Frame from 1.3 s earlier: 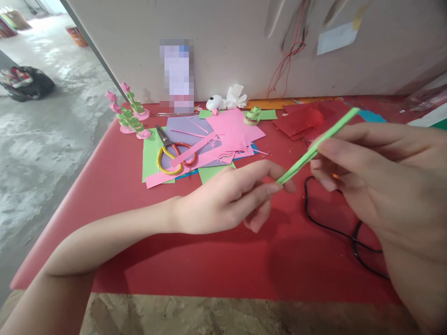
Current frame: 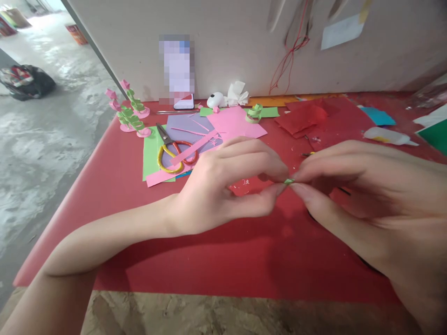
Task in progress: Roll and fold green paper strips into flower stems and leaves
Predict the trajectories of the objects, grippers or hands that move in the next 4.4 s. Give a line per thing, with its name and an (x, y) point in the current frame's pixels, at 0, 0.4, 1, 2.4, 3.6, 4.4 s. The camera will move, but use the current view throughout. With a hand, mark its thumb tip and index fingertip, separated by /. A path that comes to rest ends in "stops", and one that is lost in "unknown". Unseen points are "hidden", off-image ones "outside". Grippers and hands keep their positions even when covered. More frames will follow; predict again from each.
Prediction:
folded green paper strip: (287, 183) (289, 182) (285, 180) (286, 184) (287, 195) (301, 224)
left hand: (282, 182)/(281, 191) (284, 181)/(283, 194) (279, 180)/(278, 191) (274, 183)/(274, 197) (287, 176)/(297, 183) (296, 192)/(313, 204)
right hand: (295, 181)/(298, 188) (299, 181)/(299, 191) (289, 178)/(291, 184) (286, 182)/(285, 187) (291, 178)/(275, 182) unknown

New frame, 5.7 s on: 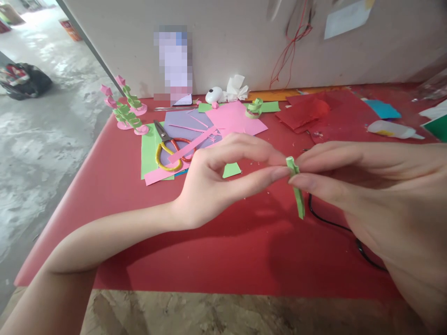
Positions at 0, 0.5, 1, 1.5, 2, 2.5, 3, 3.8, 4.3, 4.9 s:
folded green paper strip: (297, 187) (273, 177) (295, 146) hidden hidden hidden (321, 100) (333, 116) hidden hidden
left hand: (287, 177)/(287, 180) (264, 177)/(269, 180) (256, 148)/(253, 153) (271, 130)/(261, 141) (272, 129)/(260, 143) (276, 154)/(302, 127) (260, 140)/(249, 153) (267, 156)/(279, 159) (270, 137)/(280, 155) (278, 149)/(287, 166)
right hand: (291, 172)/(291, 174) (288, 172)/(290, 184) (296, 152)/(294, 142) (274, 139)/(271, 131) (281, 123)/(280, 111) (287, 126)/(281, 136) (261, 154)/(271, 162) (273, 148)/(274, 156) (268, 155)/(279, 163) (292, 139)/(296, 143)

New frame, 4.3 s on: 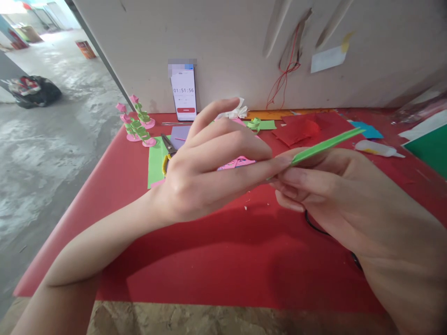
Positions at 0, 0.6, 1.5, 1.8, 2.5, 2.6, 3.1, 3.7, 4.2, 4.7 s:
folded green paper strip: (314, 151) (348, 159) (338, 168) (337, 161) (338, 156) (339, 156) (326, 163) (320, 155) (313, 154) (293, 164)
left hand: (271, 161)/(279, 174) (277, 170)/(284, 183) (271, 165)/(272, 184) (266, 159)/(263, 180) (269, 160)/(273, 176) (272, 165)/(287, 173) (273, 161)/(288, 169) (270, 164)/(277, 167) (277, 174)/(299, 162) (263, 177)/(277, 184)
right hand: (270, 174)/(279, 181) (287, 163)/(291, 167) (290, 163)/(297, 177) (294, 158)/(298, 158) (294, 154)/(300, 156) (293, 156)/(298, 164) (281, 163)/(284, 163) (286, 160)/(287, 156) (291, 164)/(288, 153) (268, 175)/(272, 183)

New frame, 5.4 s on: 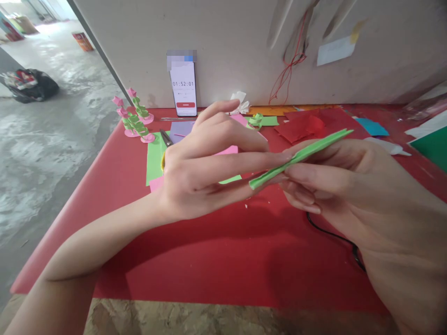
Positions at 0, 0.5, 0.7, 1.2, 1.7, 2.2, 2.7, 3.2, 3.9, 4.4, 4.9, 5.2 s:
folded green paper strip: (299, 157) (302, 169) (302, 172) (311, 171) (322, 170) (324, 175) (320, 162) (311, 154) (313, 150) (306, 161) (301, 174) (306, 167)
left hand: (263, 171)/(280, 172) (278, 176)/(301, 195) unknown
right hand: (274, 168)/(282, 179) (277, 183)/(318, 204) (276, 187)/(314, 213) (285, 177)/(294, 175) (283, 175)/(297, 188) (293, 172)/(296, 185) (294, 164)/(285, 173) (283, 160)/(286, 142) (292, 152)/(290, 154) (279, 169)/(281, 167) (286, 176)/(287, 177) (291, 167)/(290, 174)

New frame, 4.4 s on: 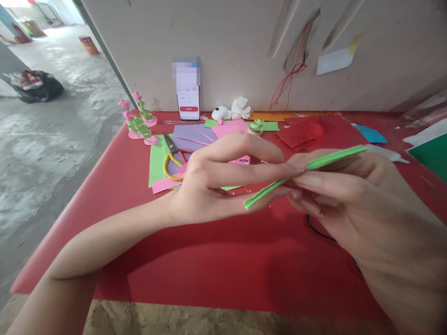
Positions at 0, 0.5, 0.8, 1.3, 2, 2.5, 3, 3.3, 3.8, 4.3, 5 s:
folded green paper strip: (307, 167) (303, 179) (308, 173) (310, 168) (296, 167) (299, 169) (286, 196) (287, 184) (289, 175) (281, 176) (278, 180)
left hand: (282, 186)/(300, 183) (294, 192)/(287, 197) (282, 193)/(292, 195) (295, 188)/(313, 180) (280, 168)/(306, 174) (279, 177)/(303, 172) (287, 197)/(289, 203) (272, 190)/(291, 179) (279, 180)/(296, 171) (279, 178)/(305, 159) (291, 196)/(296, 176)
right hand: (282, 174)/(285, 173) (289, 181)/(290, 182) (293, 172)/(292, 179) (293, 170)/(299, 174) (289, 172)/(287, 164) (289, 173)/(294, 170) (284, 194)/(305, 204) (293, 183)/(301, 189) (294, 174)/(296, 175) (289, 179)/(295, 203) (301, 178)/(301, 195)

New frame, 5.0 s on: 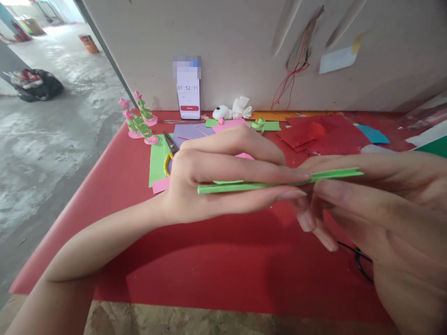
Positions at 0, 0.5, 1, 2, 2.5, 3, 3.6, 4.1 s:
folded green paper strip: (282, 182) (281, 181) (273, 170) (269, 172) (264, 191) (256, 204) (253, 191) (267, 184)
left hand: (297, 199)/(302, 178) (292, 222)/(332, 180) (284, 175)/(295, 167) (288, 173)/(308, 164) (291, 193)/(311, 186) unknown
right hand: (307, 180)/(307, 198) (295, 177)/(290, 190) (311, 166)/(298, 179) (293, 169)/(295, 158) (287, 182)/(308, 190) unknown

